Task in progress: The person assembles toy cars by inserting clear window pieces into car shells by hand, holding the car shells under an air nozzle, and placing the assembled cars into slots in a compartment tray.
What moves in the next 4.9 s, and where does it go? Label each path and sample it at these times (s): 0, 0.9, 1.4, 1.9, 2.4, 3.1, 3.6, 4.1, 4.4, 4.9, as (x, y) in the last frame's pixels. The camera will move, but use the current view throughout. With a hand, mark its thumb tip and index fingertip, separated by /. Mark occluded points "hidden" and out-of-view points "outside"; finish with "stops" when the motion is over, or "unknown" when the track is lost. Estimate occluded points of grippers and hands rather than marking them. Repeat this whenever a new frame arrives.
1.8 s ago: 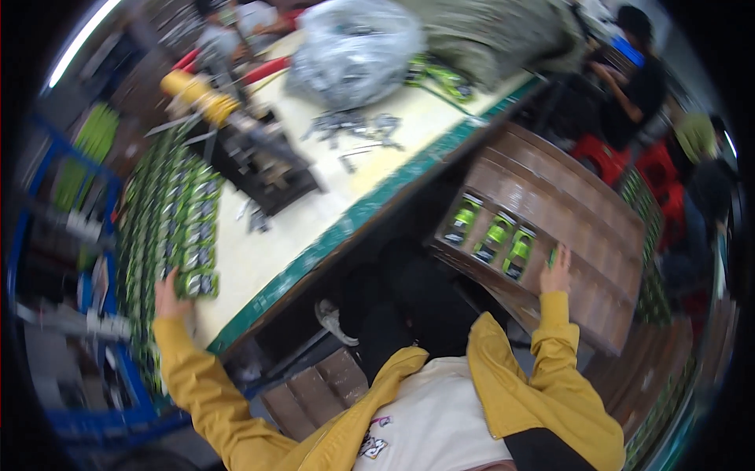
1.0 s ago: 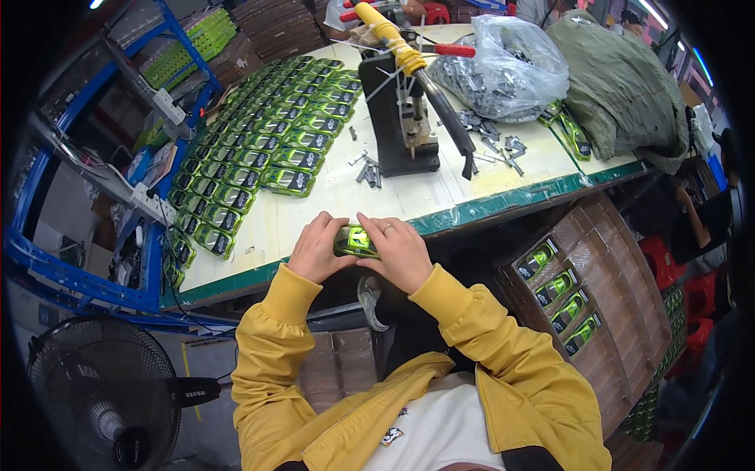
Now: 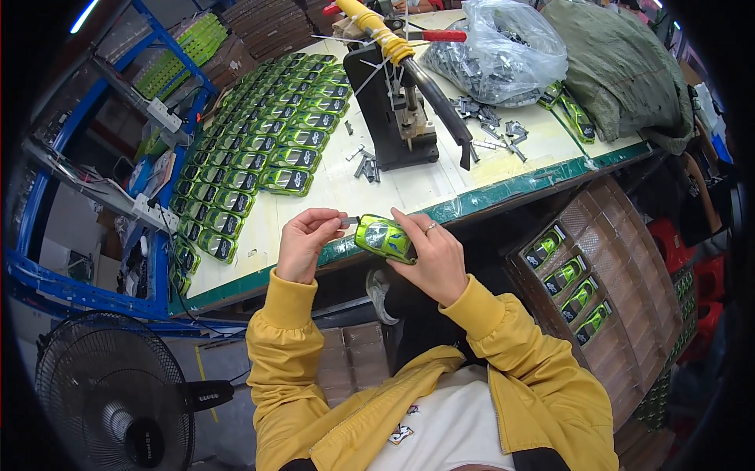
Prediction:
green toy car shell: (386, 238) (392, 243) (390, 245) (394, 236) (467, 240) (484, 208) (486, 209) (488, 207) (485, 208) (480, 210)
small gray plastic spoiler: (349, 221) (362, 228) (365, 227) (375, 219) hidden hidden hidden hidden hidden hidden
left hand: (335, 220)/(337, 212) (359, 235)/(358, 237) (364, 231)/(363, 221) (372, 208)/(368, 199) (328, 135)/(340, 136) (328, 140)/(341, 145) (339, 142)/(349, 150) (348, 151)/(349, 154) (359, 158)/(354, 157) (363, 161)/(355, 164)
right hand: (398, 260)/(399, 211) (405, 259)/(401, 221) (400, 266)/(381, 221) (407, 258)/(390, 212) (484, 216)/(457, 204) (504, 183)/(478, 175) stops

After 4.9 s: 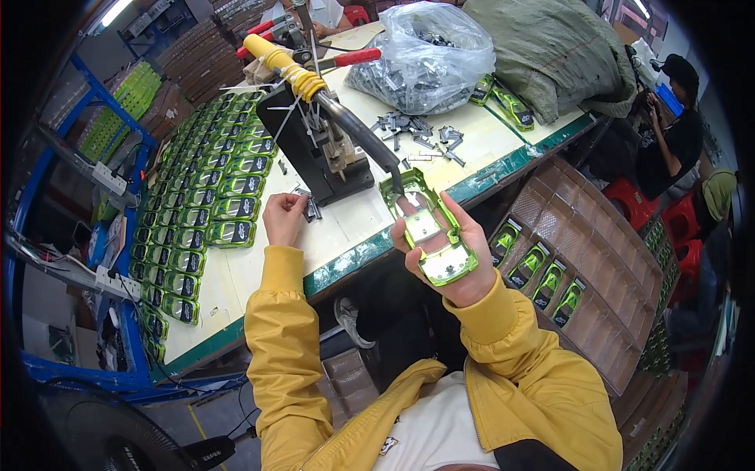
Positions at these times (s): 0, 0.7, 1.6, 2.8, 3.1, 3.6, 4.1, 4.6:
green toy car shell: (422, 233) (415, 237) (421, 230) (431, 245) (496, 246) (538, 194) (532, 206) (532, 206)
green toy car shell: (230, 233) (230, 233) (230, 233) (230, 233) (225, 234) (283, 251) (307, 259) (297, 265)
small gray plastic spoiler: hidden (293, 202) (291, 197) (236, 195) (244, 206) (258, 227) (275, 250) (279, 259)
left hand: (303, 198)/(296, 202) (289, 192)/(288, 193) (290, 195)/(288, 192) (227, 194)/(224, 197) (200, 225)/(199, 224) (250, 248)/(248, 246) (271, 253)/(269, 248) (276, 259)/(277, 259)

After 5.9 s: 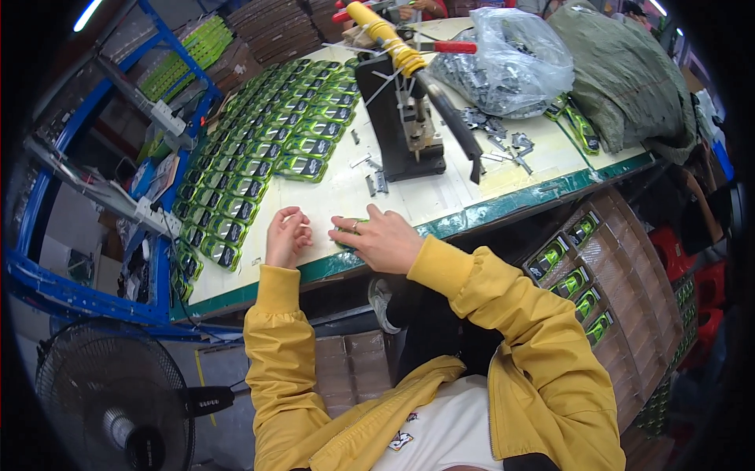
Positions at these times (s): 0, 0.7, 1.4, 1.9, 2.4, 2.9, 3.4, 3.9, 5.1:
green toy car shell: (357, 233) (482, 229) (492, 225) stops
left hand: (299, 213)/(298, 210) (359, 182)/(359, 174) (355, 180)/(357, 173) stops
right hand: (360, 245)/(336, 231) (498, 201)/(470, 198) (508, 196)/(483, 191) (507, 196)/(480, 189) (504, 197)/(478, 192) (499, 193)/(471, 189) stops

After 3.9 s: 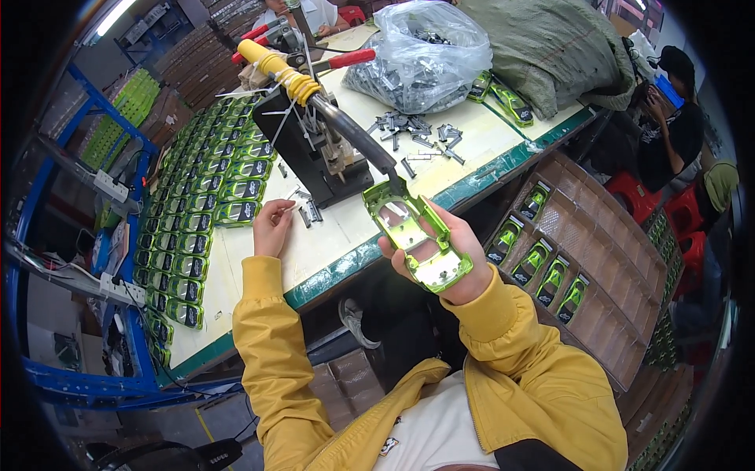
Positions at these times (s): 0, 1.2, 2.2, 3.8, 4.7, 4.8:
green toy car shell: (416, 234) (418, 236) (424, 240) (553, 216) stops
green toy car shell: (237, 213) (237, 213) (248, 215) (318, 259) (331, 266) (330, 266)
small gray plastic spoiler: hidden hidden hidden (300, 194) (298, 266) (299, 268)
left hand: (290, 211)/(293, 203) (290, 213)/(292, 205) (236, 207)/(229, 207) (290, 195)/(287, 188) (292, 264)/(294, 263) (297, 265)/(297, 262)
right hand: (423, 201)/(394, 206) (428, 199)/(399, 204) (432, 205)/(403, 208) (340, 277)/(321, 241) (347, 279)/(337, 243) (347, 279)/(335, 243)

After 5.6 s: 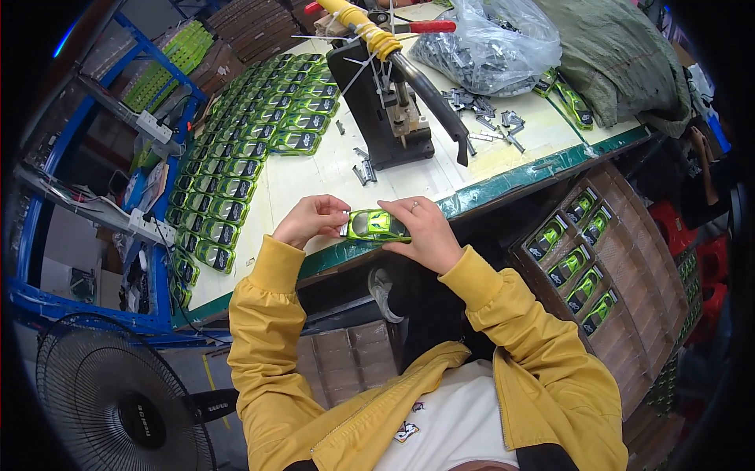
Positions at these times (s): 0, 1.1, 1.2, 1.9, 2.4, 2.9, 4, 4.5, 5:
green toy car shell: (380, 226) (372, 226) (372, 226) (373, 225) (373, 231) (449, 256) (488, 206) stops
left hand: (347, 217)/(349, 211) (349, 215)/(343, 210) (349, 216)/(343, 209) (346, 214)/(338, 213) (308, 203)/(308, 193) (327, 153)/(327, 149) (328, 157)/(331, 154) (328, 157)/(331, 154) unknown
right hand: (392, 243)/(386, 204) (379, 242)/(349, 201) (379, 241)/(349, 201) (386, 237)/(348, 210) (382, 250)/(351, 223) (448, 237)/(436, 218) (506, 173)/(477, 169) stops

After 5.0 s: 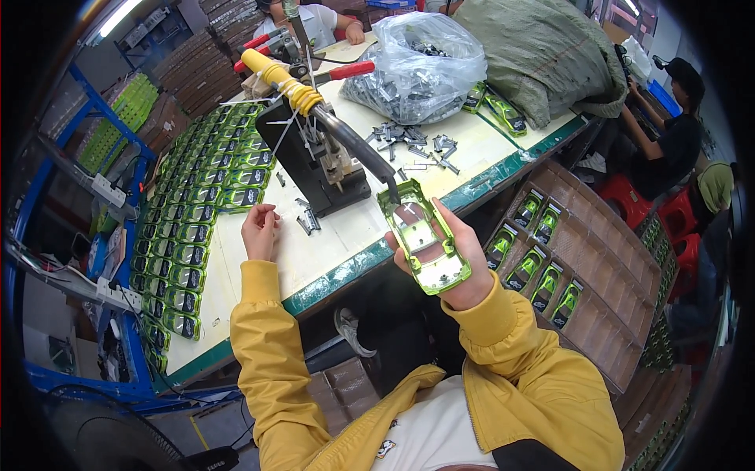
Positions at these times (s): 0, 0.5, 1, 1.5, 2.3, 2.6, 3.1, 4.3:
green toy car shell: (423, 237) (422, 237) (410, 245) (404, 247) (412, 242) (414, 242) (416, 243) (569, 227)
green toy car shell: (241, 199) (241, 199) (241, 199) (241, 199) (241, 199) (241, 199) (241, 199) (285, 267)
right hand: (436, 200)/(407, 203) (438, 200)/(409, 203) (423, 208)/(391, 214) (416, 209)/(384, 216) (423, 207)/(392, 213) (426, 208)/(396, 211) (428, 206)/(398, 211) (563, 234)/(577, 222)

